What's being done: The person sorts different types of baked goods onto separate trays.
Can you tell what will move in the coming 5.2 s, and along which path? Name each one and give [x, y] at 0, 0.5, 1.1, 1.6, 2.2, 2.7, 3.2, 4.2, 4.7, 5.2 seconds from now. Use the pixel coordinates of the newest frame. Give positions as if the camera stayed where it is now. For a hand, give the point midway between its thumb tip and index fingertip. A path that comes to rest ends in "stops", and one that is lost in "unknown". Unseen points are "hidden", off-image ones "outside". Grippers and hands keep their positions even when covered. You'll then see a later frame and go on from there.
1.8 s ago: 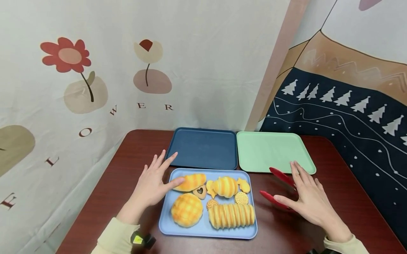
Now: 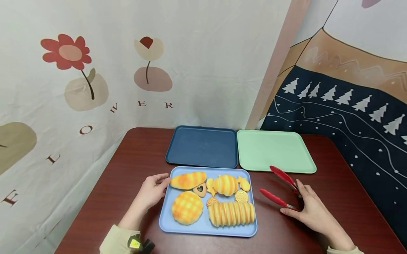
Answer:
red kitchen tongs: [294, 197] [293, 197] [289, 196] [286, 197] [281, 203] [273, 207] [270, 206] [272, 204] [269, 198] [261, 187]
long ridged bread roll: [231, 213] [231, 213] [231, 213] [231, 213] [231, 213] [231, 213] [231, 213] [233, 210] [232, 202] [230, 188]
right hand: [284, 195] [282, 195] [280, 194] [278, 197] [270, 208] [264, 216] [262, 217] [265, 214] [266, 207] [263, 194]

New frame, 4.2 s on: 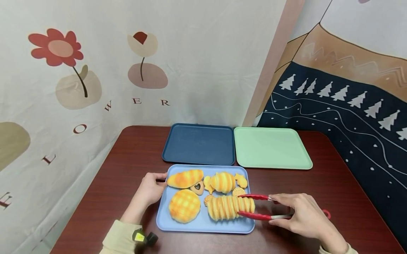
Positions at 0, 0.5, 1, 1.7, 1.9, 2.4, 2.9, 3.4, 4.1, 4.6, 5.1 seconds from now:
red kitchen tongs: [275, 208] [275, 201] [270, 190] [263, 170] [261, 163] [255, 157] [250, 155] [247, 156] [247, 155] [252, 155] [254, 161]
long ridged bread roll: [231, 207] [229, 200] [227, 186] [223, 165] [222, 159] [219, 153] [215, 153] stops
right hand: [263, 211] [264, 204] [261, 192] [253, 170] [252, 165] [245, 158] [239, 156] [237, 157] [238, 155] [243, 156] [245, 161]

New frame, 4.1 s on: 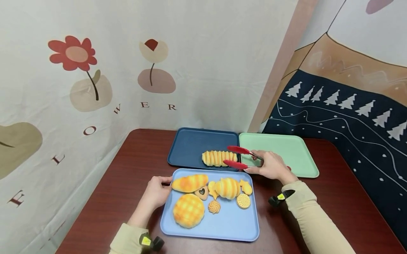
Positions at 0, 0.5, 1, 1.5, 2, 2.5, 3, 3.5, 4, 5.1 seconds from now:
red kitchen tongs: [252, 160] [257, 160] [259, 166] [259, 173] [259, 177] [258, 183] [257, 188] [257, 191] [257, 190] [258, 186]
right hand: [243, 160] [248, 161] [250, 166] [249, 173] [248, 178] [246, 184] [245, 188] stops

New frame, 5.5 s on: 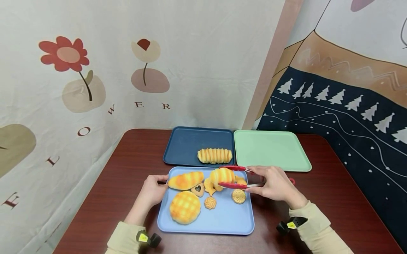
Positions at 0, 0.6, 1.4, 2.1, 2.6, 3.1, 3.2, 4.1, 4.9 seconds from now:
red kitchen tongs: [252, 178] [251, 169] [249, 154] [248, 144] [246, 139] stops
small striped croissant: [223, 177] [222, 167] [221, 153] [223, 141] [222, 138] [223, 137] [222, 137] [222, 138] [223, 141]
right hand: [240, 180] [240, 170] [238, 155] [238, 145] [237, 140] stops

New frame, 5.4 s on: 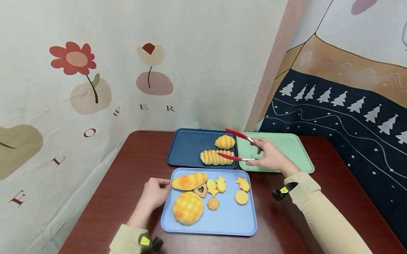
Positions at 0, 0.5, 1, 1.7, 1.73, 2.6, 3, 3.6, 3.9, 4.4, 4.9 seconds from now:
red kitchen tongs: [249, 150] [238, 165] [229, 173] [227, 177] [227, 177] [226, 175] [226, 173] [225, 164] [224, 161] [222, 151] [221, 143]
smooth oval bread loaf: [189, 181] [189, 181] [189, 181] [189, 181] [189, 181] [188, 180] [187, 178] [187, 165] [187, 160] [188, 149] [191, 140]
right hand: [242, 152] [231, 167] [220, 174] [217, 178] [217, 179] [216, 177] [217, 175] [218, 165] [216, 162] [216, 152] [216, 144]

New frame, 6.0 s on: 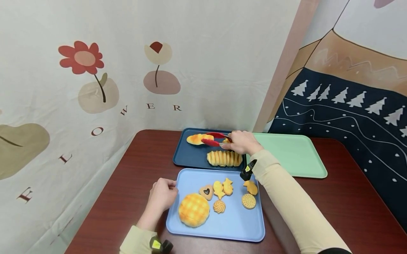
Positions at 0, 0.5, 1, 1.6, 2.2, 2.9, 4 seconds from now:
red kitchen tongs: [227, 140] [226, 140] [228, 139] [233, 140] [241, 146] [234, 168] [230, 203]
right hand: [220, 145] [220, 142] [221, 139] [226, 140] [232, 149] [226, 169] [220, 204]

